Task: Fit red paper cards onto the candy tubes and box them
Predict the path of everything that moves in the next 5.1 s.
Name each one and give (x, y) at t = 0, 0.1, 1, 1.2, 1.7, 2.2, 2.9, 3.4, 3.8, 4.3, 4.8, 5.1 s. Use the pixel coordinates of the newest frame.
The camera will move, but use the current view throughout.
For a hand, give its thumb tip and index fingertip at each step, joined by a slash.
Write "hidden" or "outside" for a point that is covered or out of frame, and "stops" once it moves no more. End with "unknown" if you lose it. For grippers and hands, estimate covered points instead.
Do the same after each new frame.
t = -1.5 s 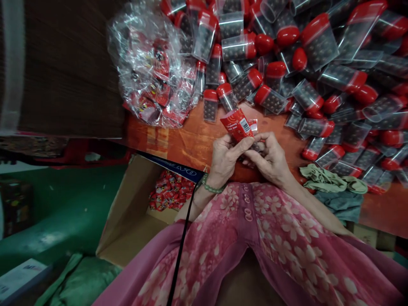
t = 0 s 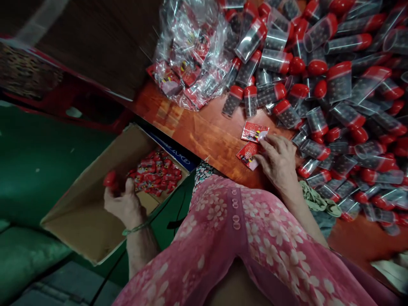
red-capped candy tube: (251, 100) (251, 100) (251, 100) (251, 100) (266, 98) (286, 155) (278, 164) (274, 161) (269, 161) (283, 157) (275, 165) (268, 162)
red printed label sleeve: (249, 156) (249, 156) (256, 154) (257, 153) (256, 160) (259, 155) (259, 159) (258, 158) (254, 160) stops
left hand: (139, 172)/(145, 166) (140, 175)/(140, 167) (251, 158)/(253, 156) (250, 155)/(250, 158) (254, 152)/(256, 154) (257, 157)/(254, 155) (255, 161)/(251, 161) (256, 163)/(251, 160) (256, 165)/(250, 165) (256, 162)/(251, 158) (257, 168)/(255, 163) (256, 169)/(257, 159)
right hand: (256, 154)/(258, 141) (255, 155)/(258, 140) (258, 159)/(253, 151) (245, 121)/(255, 111) (259, 109)/(261, 103) (291, 161)/(281, 153) (281, 167)/(274, 159) (279, 164)/(270, 161) (273, 163)/(266, 162) (286, 163)/(276, 157) (273, 165)/(263, 165) (268, 161)/(258, 161)

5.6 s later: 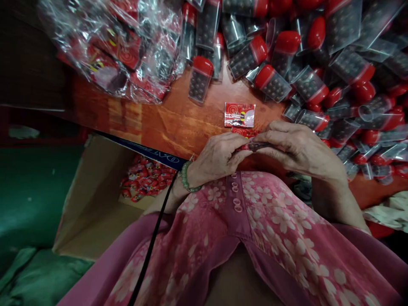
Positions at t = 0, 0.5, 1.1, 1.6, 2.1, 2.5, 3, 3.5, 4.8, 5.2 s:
red-capped candy tube: (256, 146) (257, 148) (242, 121) (236, 122) (239, 119) (237, 116) (238, 114) (234, 118) (97, 190) hidden
red printed label sleeve: (242, 146) (237, 143) (216, 105) (212, 94) (216, 90) (216, 85) (210, 85) (214, 97) (88, 192) hidden
left hand: (252, 151)/(247, 149) (231, 132)/(231, 102) (238, 123)/(236, 128) (231, 106)/(237, 116) (237, 107)/(246, 108) (231, 108)/(236, 115) (229, 103)/(228, 104) (225, 104)/(230, 108) (110, 183)/(126, 181) (130, 169)/(123, 162)
right hand: (259, 147)/(251, 145) (254, 152)/(242, 139) (239, 132)/(236, 113) (237, 132)/(236, 115) (236, 136)/(242, 109) (237, 134)/(241, 106) (235, 133)/(237, 101) (234, 131)/(233, 99) (208, 118)/(207, 106) (183, 91)/(195, 56)

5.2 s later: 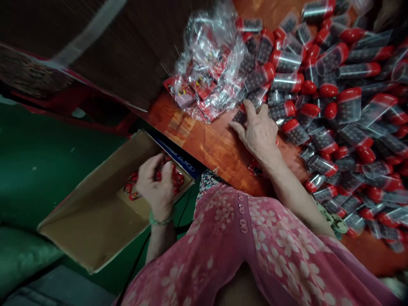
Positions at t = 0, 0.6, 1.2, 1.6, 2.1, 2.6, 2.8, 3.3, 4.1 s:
red-capped candy tube: (241, 116) (240, 118) (312, 158) (304, 171) (288, 168) (309, 174) (313, 179) (285, 185) (281, 183)
red printed label sleeve: hidden hidden (269, 166) (269, 167) (268, 167) (271, 169) (270, 170) (266, 178) (266, 179)
left hand: (170, 165)/(166, 158) (259, 178)/(260, 174) (264, 172)/(266, 168) (263, 169)/(261, 171) (263, 169)/(263, 169) (266, 172)/(261, 171) (270, 177)/(262, 173) (268, 180)/(257, 180) (270, 185)/(270, 179)
right hand: (230, 121)/(245, 103) (236, 125)/(238, 109) (294, 164)/(297, 153) (287, 175)/(285, 165) (279, 173)/(275, 162) (292, 179)/(287, 168) (293, 186)/(290, 172) (286, 191)/(273, 180) (279, 188)/(266, 175)

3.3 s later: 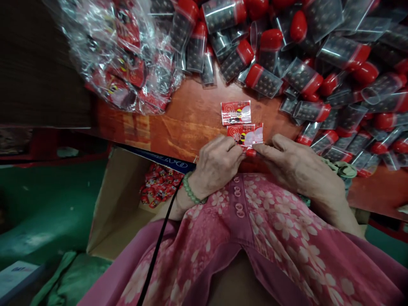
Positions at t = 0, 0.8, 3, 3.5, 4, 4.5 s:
red-capped candy tube: (258, 154) (254, 153) (250, 126) (249, 128) (251, 123) (247, 121)
red printed label sleeve: (245, 150) (245, 152) (234, 117) (221, 113) (227, 103) (221, 108)
left hand: (247, 152)/(237, 157) (250, 158)/(250, 150) (252, 137)/(252, 135) (239, 119)/(243, 123) (242, 111)/(244, 120) unknown
right hand: (270, 157)/(255, 150) (263, 157)/(245, 147) (250, 140)/(255, 128) (246, 138)/(246, 125) (248, 133)/(245, 124) (240, 131)/(242, 126)

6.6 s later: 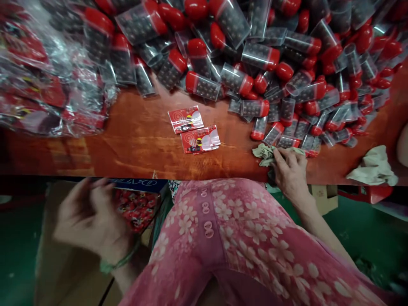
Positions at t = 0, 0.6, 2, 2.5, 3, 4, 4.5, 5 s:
red-capped candy tube: (203, 87) (203, 87) (204, 98) (232, 120) (215, 148) (213, 154) (213, 152) (216, 147)
red printed label sleeve: (200, 140) (200, 140) (206, 138) (200, 138) (195, 146) (199, 153) (196, 160) (192, 148)
pale green patterned cloth: (273, 155) (282, 154) (266, 154) stops
right hand: (274, 165)/(272, 150) (273, 159)/(276, 167) (196, 103)/(196, 90) (225, 130)/(217, 109) (214, 152)/(202, 146) (211, 157)/(202, 158) (205, 160)/(200, 161) (205, 155)/(204, 150)

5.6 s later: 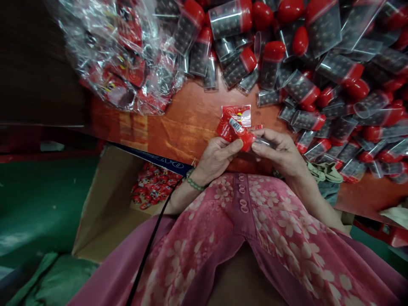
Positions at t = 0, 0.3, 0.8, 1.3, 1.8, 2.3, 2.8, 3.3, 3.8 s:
red-capped candy tube: (258, 143) (259, 141) (266, 124) (264, 126) (266, 121) (261, 121) (240, 118) (243, 115) (240, 111)
red printed label sleeve: (233, 131) (233, 124) (245, 106) (244, 108) (245, 103) (240, 99) (213, 89) (212, 83) (221, 84)
left hand: (245, 142)/(247, 146) (246, 134)/(246, 136) (258, 113)/(258, 126) (243, 110)/(251, 125) (259, 118)/(257, 124) (258, 116)/(257, 124) (235, 96)/(243, 101) (238, 95)/(239, 95) (242, 99)/(247, 110)
right hand: (250, 148)/(244, 142) (247, 145)/(252, 129) (263, 128)/(261, 109) (257, 126)/(256, 111) (265, 120)/(262, 110) (265, 118)/(257, 110) (241, 124)/(238, 112) (238, 126)/(237, 116) (240, 123)/(236, 121)

